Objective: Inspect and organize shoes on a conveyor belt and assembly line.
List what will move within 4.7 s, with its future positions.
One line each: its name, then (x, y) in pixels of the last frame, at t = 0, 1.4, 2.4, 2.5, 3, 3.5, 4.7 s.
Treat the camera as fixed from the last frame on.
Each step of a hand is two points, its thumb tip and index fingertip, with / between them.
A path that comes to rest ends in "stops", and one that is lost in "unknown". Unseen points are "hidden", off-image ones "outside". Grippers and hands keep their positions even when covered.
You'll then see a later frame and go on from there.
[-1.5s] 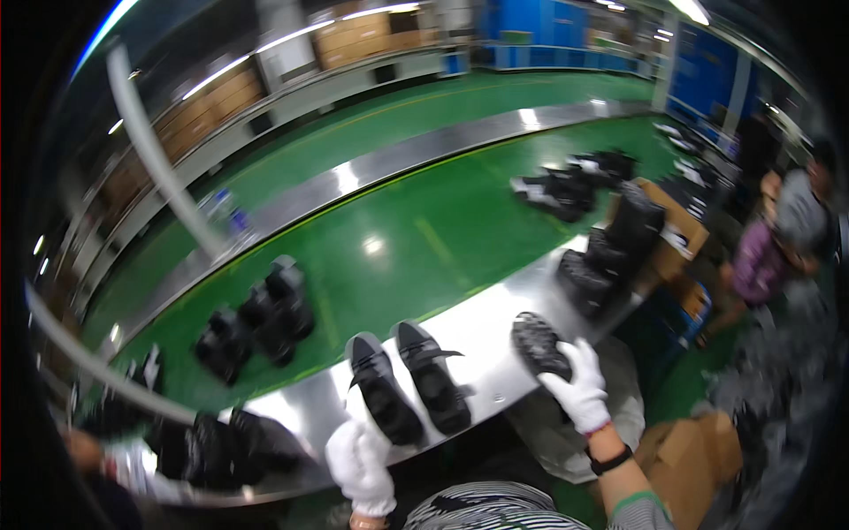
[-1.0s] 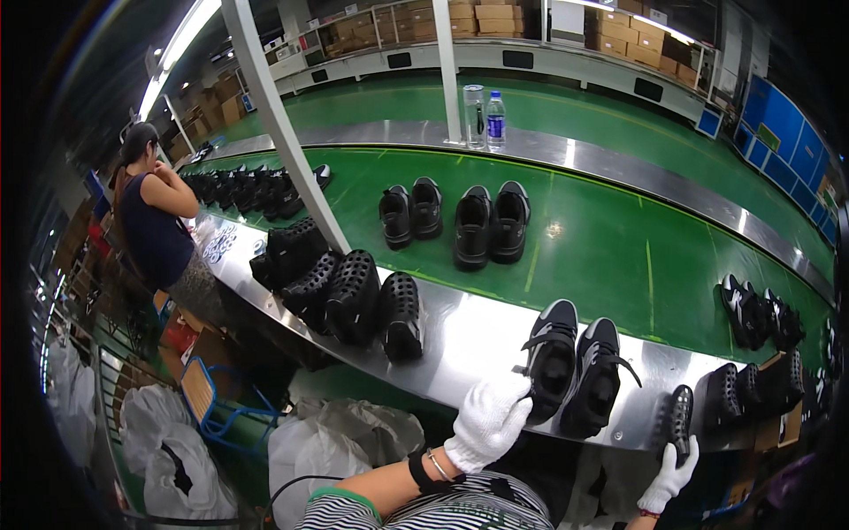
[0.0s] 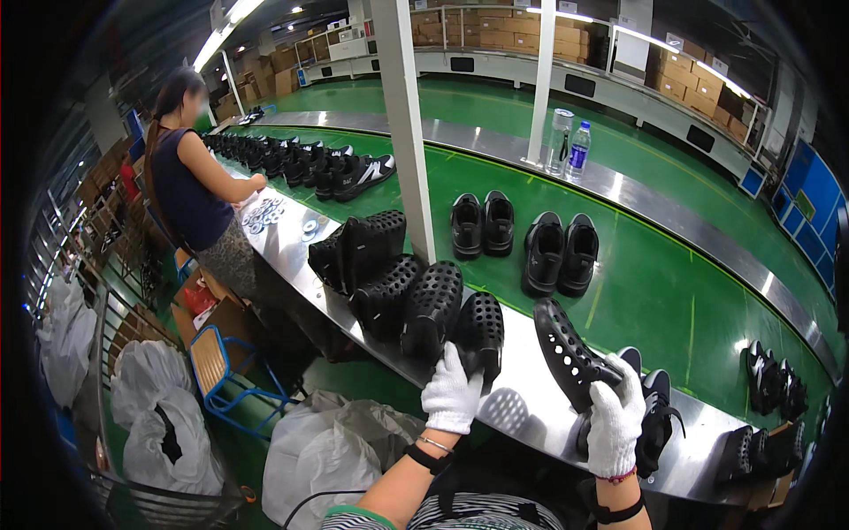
single black perforated shoe insert: (570, 355) (474, 286) (494, 336) (494, 333) (455, 275) (425, 283) (425, 283)
short stack of black shoe inserts: (479, 337) (430, 311) (437, 289) (440, 294) hidden hidden hidden
stack of black shoe inserts: (375, 238) (375, 238) (375, 238) (375, 238) (375, 238) (375, 238) (356, 236)
left hand: (478, 375)/(447, 344) (426, 337)/(394, 310) (420, 360)/(391, 327) (388, 350)/(367, 326) (438, 330)/(410, 288) (414, 317)/(390, 292) (361, 266)/(325, 240)
right hand: (599, 387)/(606, 356) (501, 308)/(518, 284) (505, 345)/(516, 333) (509, 347)/(510, 334) (480, 320)/(512, 285) (444, 350)/(452, 304) (459, 368)/(486, 323)

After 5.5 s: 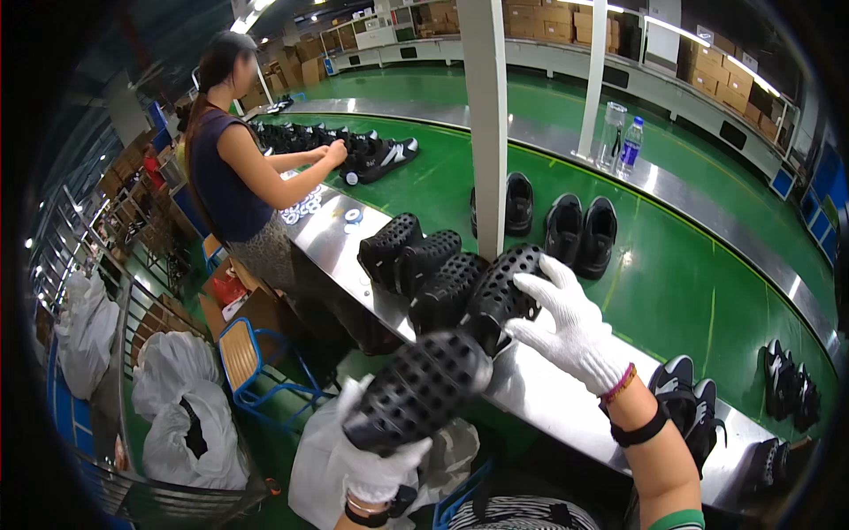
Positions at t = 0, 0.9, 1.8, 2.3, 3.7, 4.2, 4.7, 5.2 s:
single black perforated shoe insert: (508, 288) (502, 287) (503, 282) (502, 284) (506, 295) (506, 295) (506, 295) (488, 295)
tall stack of black shoe inserts: (499, 314) (499, 314) (499, 314) (499, 314) (499, 314) (499, 314) (499, 314) (479, 323)
stack of black shoe inserts: (415, 390) (527, 380) stops
stack of black shoe inserts: (427, 261) (427, 261) (427, 261) (429, 249) (536, 439) (585, 407) (578, 401) (578, 401)
left hand: (433, 437)/(356, 375) (420, 369)/(395, 345) (421, 293)/(406, 266) (425, 284)/(410, 266) (488, 466)/(462, 427) (558, 428)/(548, 402) (450, 372)/(397, 340) (445, 323)/(396, 293)
right hand: (510, 331)/(521, 278) (486, 344)/(496, 283) (497, 343)/(500, 284) (497, 345)/(499, 286) (594, 454)/(613, 325) (608, 380)/(613, 359) (571, 381)/(604, 304) (491, 357)/(482, 285)

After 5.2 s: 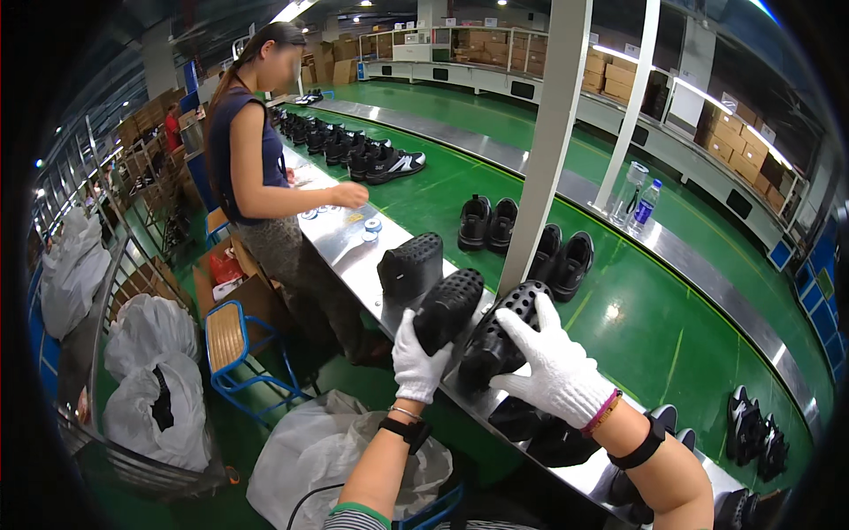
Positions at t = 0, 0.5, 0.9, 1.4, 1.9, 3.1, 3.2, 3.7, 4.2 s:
single black perforated shoe insert: (511, 325) (496, 315) (489, 316) (466, 302) (487, 291) (487, 291) (487, 291) hidden hidden
tall stack of black shoe inserts: (496, 350) (483, 338) (477, 336) (454, 325) (474, 314) (474, 314) (474, 314) hidden hidden
stack of black shoe inserts: (447, 310) (439, 287) (448, 279) (448, 279) hidden hidden hidden hidden hidden
left hand: (449, 346)/(408, 308) (433, 338)/(395, 307) (491, 372)/(449, 331) (468, 352)/(414, 326) (447, 376)/(403, 349) (528, 433)/(519, 413) (551, 447)/(547, 428) (609, 447)/(613, 427) (614, 430)/(620, 408)
right hand: (504, 383)/(507, 315) (495, 362)/(499, 305) (498, 359)/(497, 307) (510, 323)/(498, 280) (594, 448)/(631, 387) (670, 468)/(695, 441) (722, 484)/(749, 468) unknown

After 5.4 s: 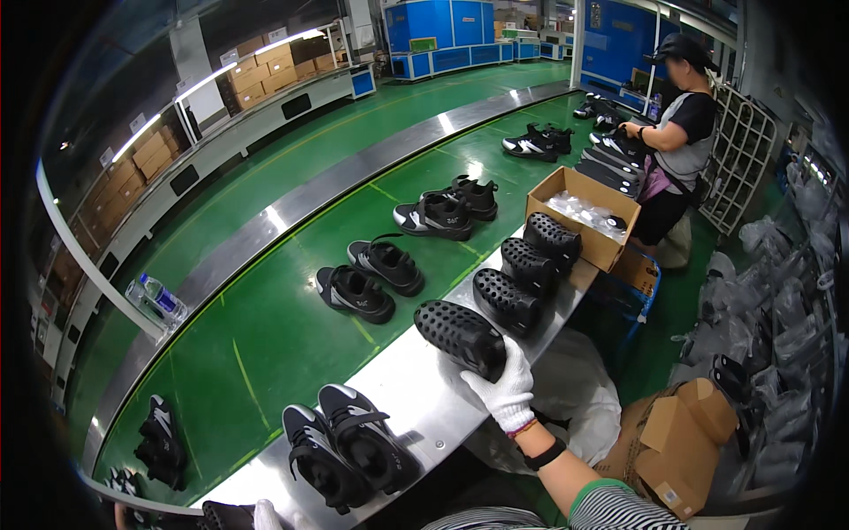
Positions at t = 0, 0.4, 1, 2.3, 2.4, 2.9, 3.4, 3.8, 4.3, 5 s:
stack of black shoe inserts: (528, 265) (528, 265) (528, 265) (562, 294) (567, 298) (581, 344) (438, 387) stops
stack of black shoe inserts: (552, 240) (552, 240) (552, 240) (552, 240) (552, 240) (552, 240) (552, 240) (552, 240) (551, 238) (583, 267)
left hand: (291, 512)/(270, 504) (290, 512)/(272, 507) (289, 508)/(270, 502) (274, 497)/(253, 489) (275, 499)/(253, 491) (277, 501)/(253, 494) (273, 504)/(251, 496) (276, 510)/(253, 502) (270, 511)/(244, 501) (263, 504)/(239, 496)
right hand: (463, 376)/(505, 336) (533, 333)/(563, 303) (519, 324)/(553, 296) (558, 321)/(588, 290) (563, 323)/(592, 294) (598, 373)/(614, 331) (446, 424)/(475, 376) (561, 290)/(589, 265) (549, 258)/(586, 234) (571, 290)/(607, 273)

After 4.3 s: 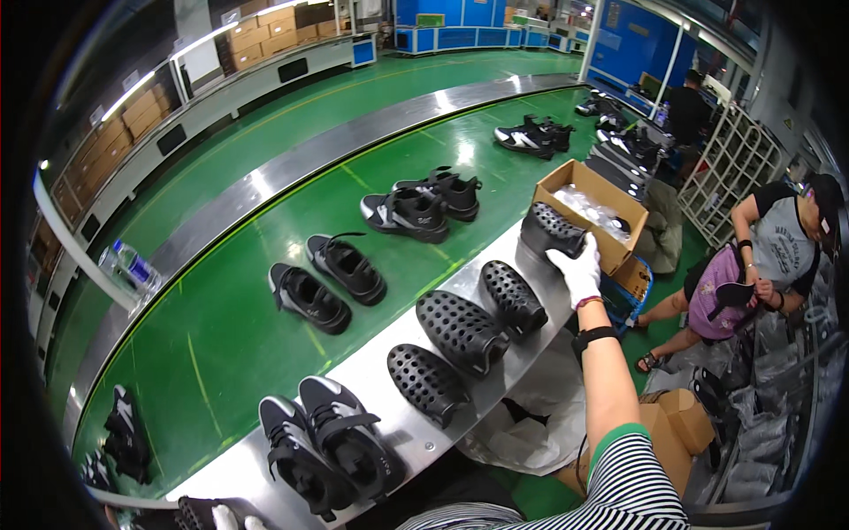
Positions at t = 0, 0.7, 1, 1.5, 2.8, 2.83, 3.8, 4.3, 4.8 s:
stack of black shoe inserts: (462, 333) (462, 333) (462, 333) (462, 333) (462, 333) (462, 333) (462, 333) (462, 333) (481, 299)
stack of black shoe inserts: (513, 297) (513, 297) (513, 297) (513, 297) (513, 297) (513, 297) (518, 271) (547, 232) (545, 234)
stack of black shoe inserts: (428, 384) (428, 384) (428, 384) (428, 384) (428, 384) (428, 384) (423, 390) (421, 390) (445, 357)
stack of black shoe inserts: (553, 232) (583, 267) (588, 261) (591, 251) (552, 374) (528, 384) (413, 367) (412, 369) (436, 334)
left hand: (247, 516)/(220, 507) (239, 507)/(214, 499) (242, 506)/(216, 500) (243, 504)/(219, 499) (271, 511)/(239, 496) (282, 511)/(246, 495) (429, 434)/(395, 400) (414, 436)/(390, 408) (441, 382)/(434, 366)
right hand: (549, 253)/(589, 232) (569, 289)/(606, 276) (576, 283)/(609, 269) (577, 276)/(612, 261) (558, 412)/(601, 359) (530, 434)/(578, 371) (525, 298)/(542, 264) (552, 250)/(572, 223) (495, 331)/(501, 288)

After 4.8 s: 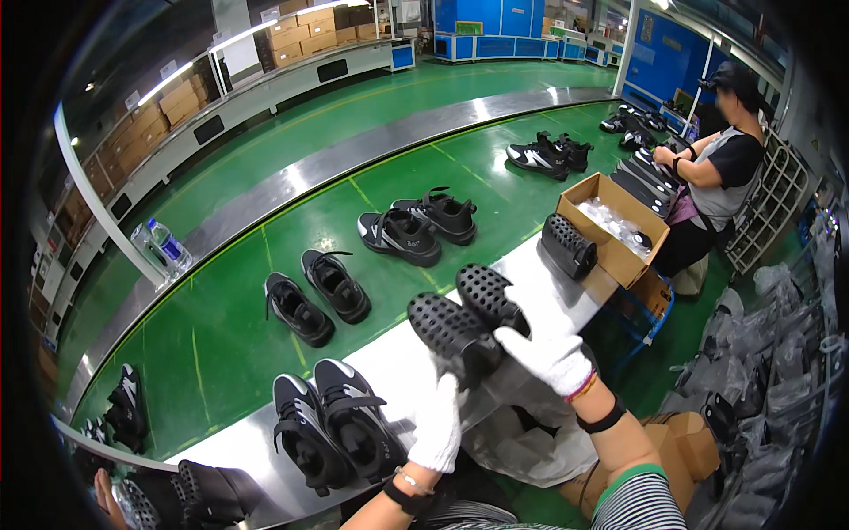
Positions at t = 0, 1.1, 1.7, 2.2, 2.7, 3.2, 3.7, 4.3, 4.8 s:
stack of black shoe inserts: (492, 301) (521, 289) stops
stack of black shoe inserts: (456, 355) (523, 285) (497, 340) (477, 347) (458, 353) stops
stack of black shoe inserts: (450, 333) (527, 263) (495, 319) hidden hidden hidden hidden hidden hidden
pair of black and grey sneakers: (317, 297) (317, 297) (317, 297) (317, 297) (304, 300) (418, 233) (455, 208) (449, 214) (449, 214)
left hand: (448, 378)/(445, 363) (526, 368)/(509, 336) (349, 490)/(328, 469) (300, 490)/(284, 475) (298, 496)/(292, 482) (295, 480)/(283, 468) (291, 480)/(281, 474) (243, 438)/(238, 428) (179, 269)/(177, 273)
right hand: (504, 333)/(512, 291) (523, 301)/(565, 260) (497, 365)/(538, 313) (404, 367)/(393, 328) (283, 343)/(294, 317) (400, 249)/(416, 240) (386, 228)/(396, 218) (363, 452)/(345, 439) (371, 451)/(367, 448)

